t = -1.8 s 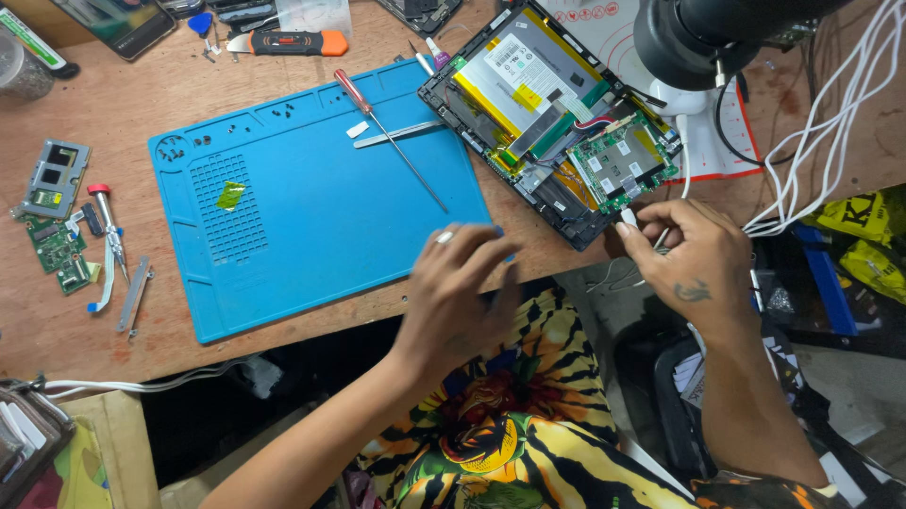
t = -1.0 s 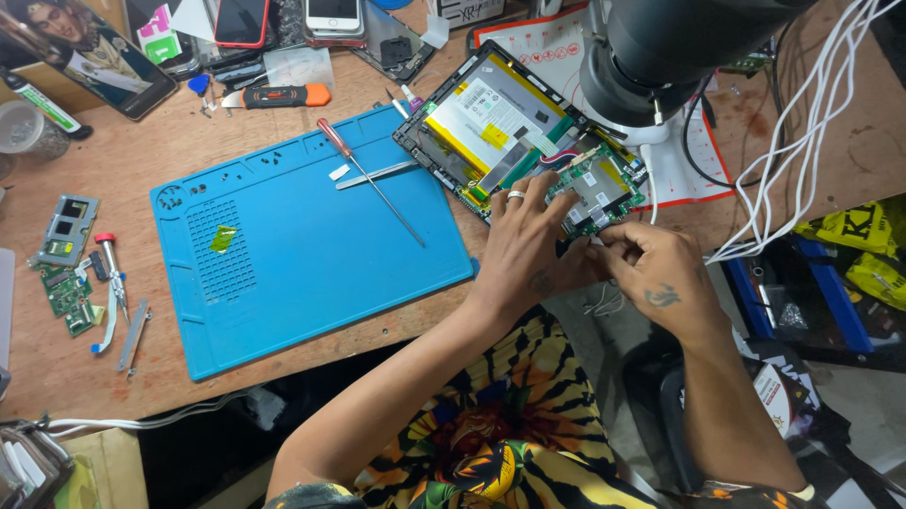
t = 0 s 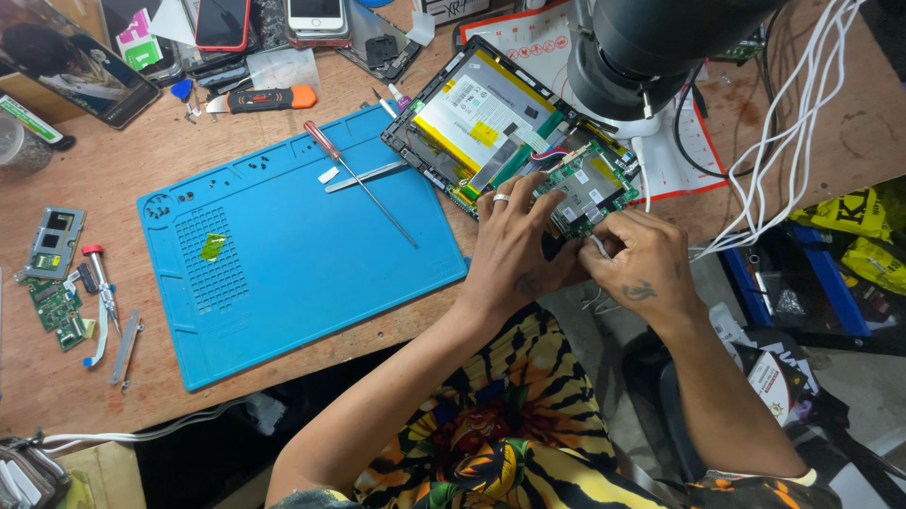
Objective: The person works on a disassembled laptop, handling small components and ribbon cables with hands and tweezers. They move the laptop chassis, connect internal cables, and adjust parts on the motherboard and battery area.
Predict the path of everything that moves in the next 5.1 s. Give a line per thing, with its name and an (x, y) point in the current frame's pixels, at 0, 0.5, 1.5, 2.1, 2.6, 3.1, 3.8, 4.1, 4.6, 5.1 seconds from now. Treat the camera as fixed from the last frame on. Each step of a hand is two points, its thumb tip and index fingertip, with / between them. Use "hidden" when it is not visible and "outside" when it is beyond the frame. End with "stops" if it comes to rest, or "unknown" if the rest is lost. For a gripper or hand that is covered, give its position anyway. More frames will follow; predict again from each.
open black laptop chassis with battery: (504, 139) (505, 139) (494, 176) (489, 202) (455, 224) (315, 347) (286, 339) (286, 338) (286, 334) (272, 335)
green motherboard with metal shield: (586, 188) (588, 188) (576, 224) stops
white USB charging cable: (597, 245) (602, 248) (591, 280) hidden hidden (566, 257) stops
left hand: (572, 248)/(559, 190) (573, 246)/(561, 188) (435, 216)/(406, 200) (427, 208)/(438, 220) (394, 264)/(408, 266) (275, 435)/(278, 417) (247, 419)/(257, 402) (252, 424)/(288, 427) (259, 421)/(295, 424) (261, 436)/(279, 457)
right hand: (587, 241)/(599, 237) (589, 243)/(602, 242) (619, 282)/(604, 261) (577, 288)/(567, 259) (565, 316)/(558, 274) (456, 367)/(438, 329) (422, 311)/(419, 279) (412, 318)/(408, 284) (411, 328)/(401, 285) (365, 306)/(349, 242)

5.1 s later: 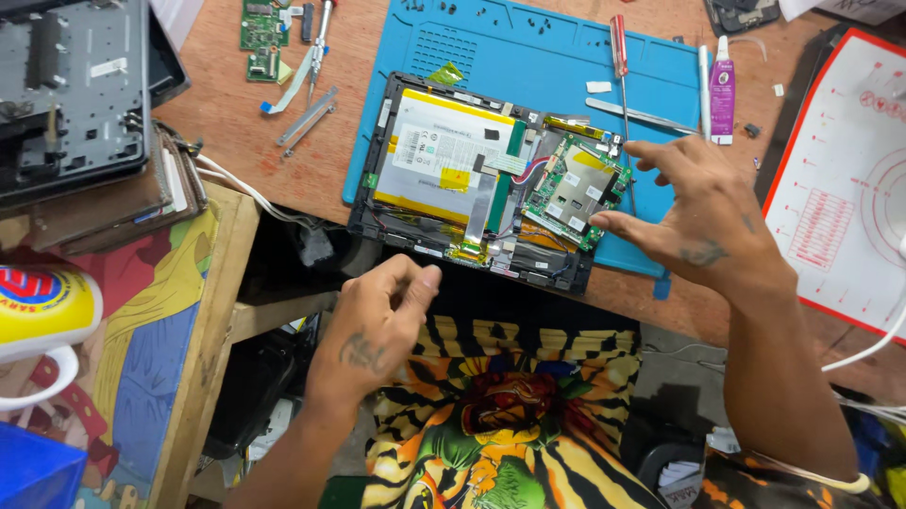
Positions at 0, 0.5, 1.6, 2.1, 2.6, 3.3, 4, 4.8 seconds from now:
green motherboard with metal shield: (576, 192) (581, 184) (591, 182) (586, 175) stops
left hand: (434, 271)/(423, 297) (514, 162)/(516, 141) (514, 172)/(504, 152) (521, 174)/(508, 152) (532, 189)/(508, 157) (529, 189)/(512, 158) (527, 186)/(513, 156) (527, 182)/(512, 157)
right hand: (597, 227)/(631, 153) (580, 246)/(623, 149) (617, 243)/(617, 131) (612, 237)/(614, 129) (613, 235)/(616, 132) (614, 229)/(620, 134) (613, 228)/(618, 140) (605, 239)/(612, 148)

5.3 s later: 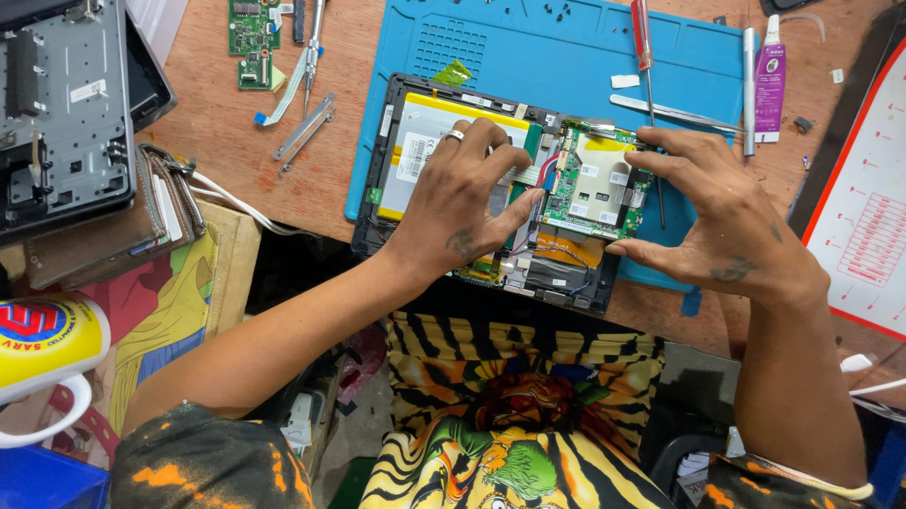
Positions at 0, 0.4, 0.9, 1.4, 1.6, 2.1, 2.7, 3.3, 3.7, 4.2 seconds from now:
left hand: (534, 196)/(518, 169) (536, 199)/(518, 169) (537, 200)/(519, 170) (540, 182)/(538, 146) (528, 195)/(529, 157) (526, 205)/(521, 168) (531, 200)/(530, 162) (533, 198)/(547, 183) (546, 224)/(543, 181) (564, 217)/(540, 179)

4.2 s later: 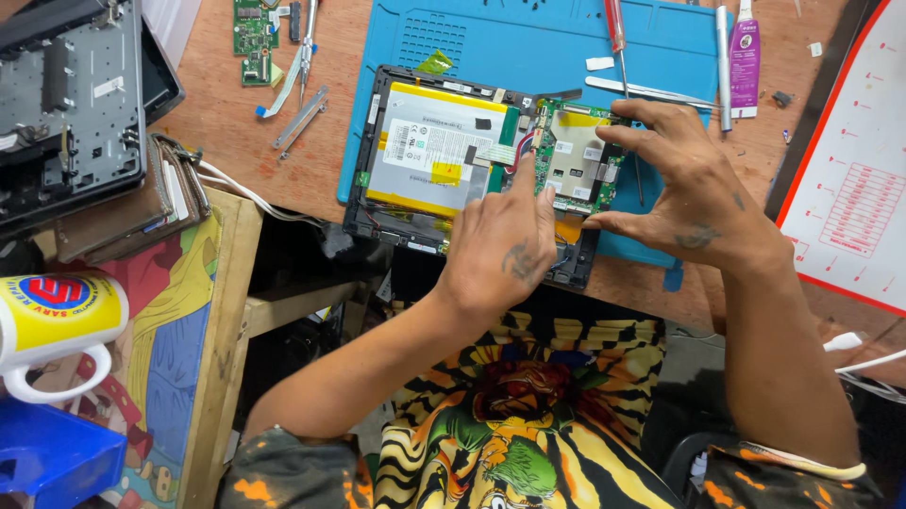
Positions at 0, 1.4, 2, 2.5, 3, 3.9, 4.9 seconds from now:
left hand: (546, 193)/(525, 159) (491, 170)/(495, 138) (502, 170)/(503, 141) (503, 161)/(502, 146) stops

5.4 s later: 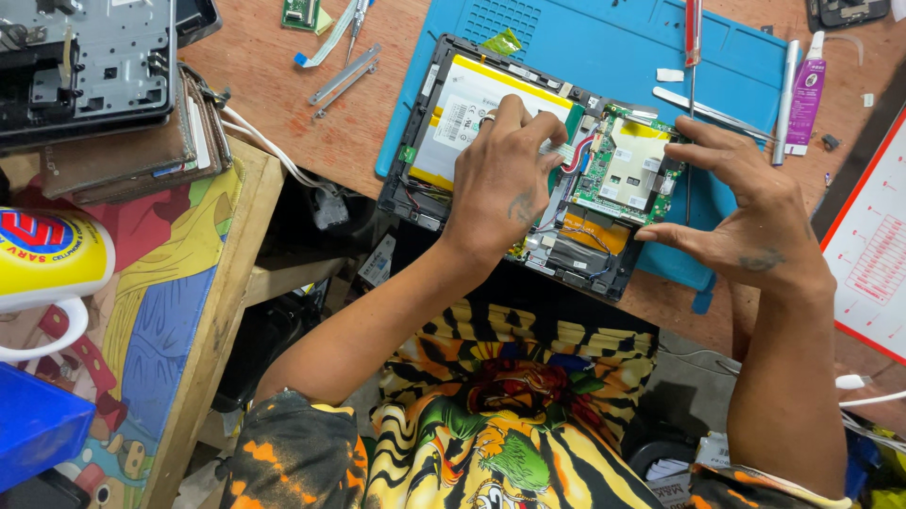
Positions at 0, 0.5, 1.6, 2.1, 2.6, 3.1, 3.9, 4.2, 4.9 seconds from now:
left hand: (557, 156)/(557, 143) (561, 155)/(557, 144) (561, 153)/(555, 142) (575, 161)/(557, 145) (583, 165)/(559, 153) (577, 168)/(570, 146) (573, 175)/(566, 151) (575, 174)/(568, 152) (577, 177)/(573, 132)
right hand: (645, 236)/(674, 149) (640, 237)/(662, 149) (634, 239)/(656, 157) (628, 245)/(652, 158) (626, 247)/(652, 156) (629, 243)/(657, 158) stops

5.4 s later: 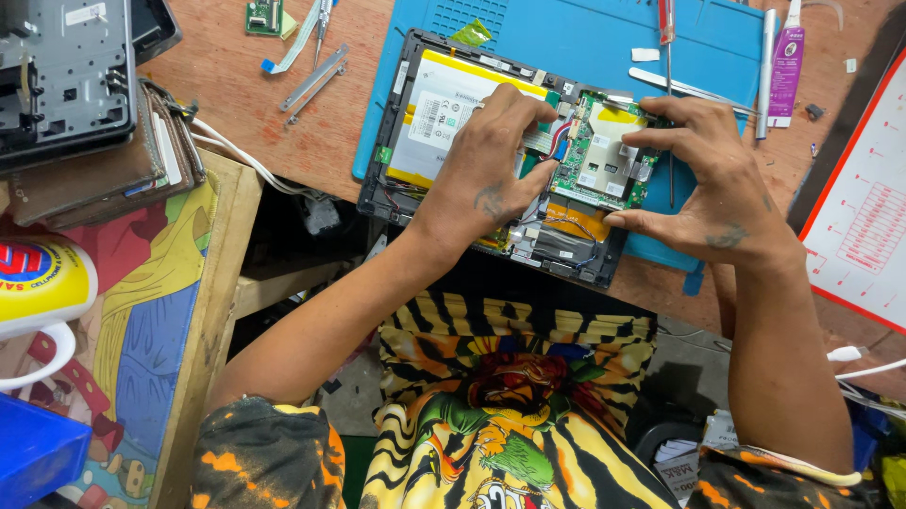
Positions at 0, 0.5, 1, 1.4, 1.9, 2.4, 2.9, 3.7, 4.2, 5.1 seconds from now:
left hand: (556, 166)/(550, 121) (565, 180)/(554, 123) (551, 176)/(553, 141) (561, 170)/(550, 145) (560, 165)/(551, 142) (560, 159)/(550, 138) (538, 152)/(547, 135) (544, 148)/(550, 132) (542, 147)/(548, 133) (580, 174)/(585, 140)

